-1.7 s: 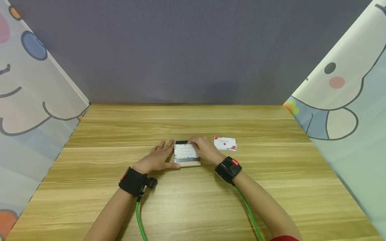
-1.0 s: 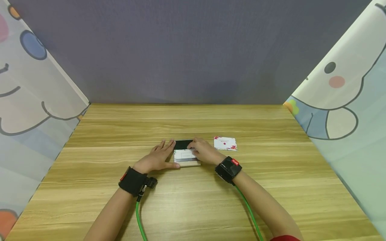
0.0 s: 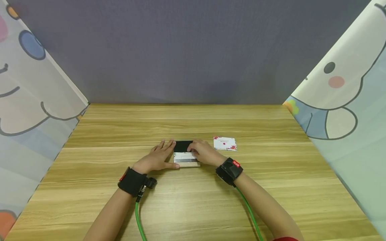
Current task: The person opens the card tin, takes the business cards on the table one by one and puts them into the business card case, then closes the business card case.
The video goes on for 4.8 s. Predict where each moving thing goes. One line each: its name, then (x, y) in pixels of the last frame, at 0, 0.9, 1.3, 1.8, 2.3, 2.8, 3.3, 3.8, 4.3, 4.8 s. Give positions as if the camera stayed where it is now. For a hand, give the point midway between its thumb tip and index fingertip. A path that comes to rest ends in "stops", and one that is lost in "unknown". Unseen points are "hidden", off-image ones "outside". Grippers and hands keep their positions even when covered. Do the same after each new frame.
white business card with red flowers: (225, 144) (225, 144) (224, 143) (224, 143) (225, 142) (225, 142) (223, 142) (213, 141) (199, 142) (188, 147)
right hand: (189, 154) (214, 141) (225, 143) (228, 144) (229, 143) (231, 140) (228, 138) (218, 137) (202, 138) (191, 142)

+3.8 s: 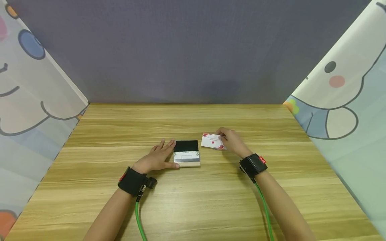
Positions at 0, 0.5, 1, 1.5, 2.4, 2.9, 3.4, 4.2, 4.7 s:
white business card with red flowers: (213, 141) (199, 142) (188, 146) (187, 150) (187, 152) (186, 155) stops
right hand: (218, 137) (203, 138) (191, 142) (189, 144) (188, 149) (188, 154) (187, 156) (189, 153) (210, 145)

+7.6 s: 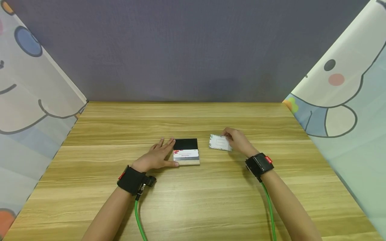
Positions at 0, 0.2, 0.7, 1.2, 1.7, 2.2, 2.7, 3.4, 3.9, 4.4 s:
white business card with blue-green leafy border: (220, 143) (215, 142) (197, 144) (187, 145) (185, 148) (186, 150) (186, 152) stops
right hand: (225, 138) (220, 137) (201, 138) (191, 139) (187, 142) (187, 144) (186, 149) (185, 155) (188, 151) (191, 150)

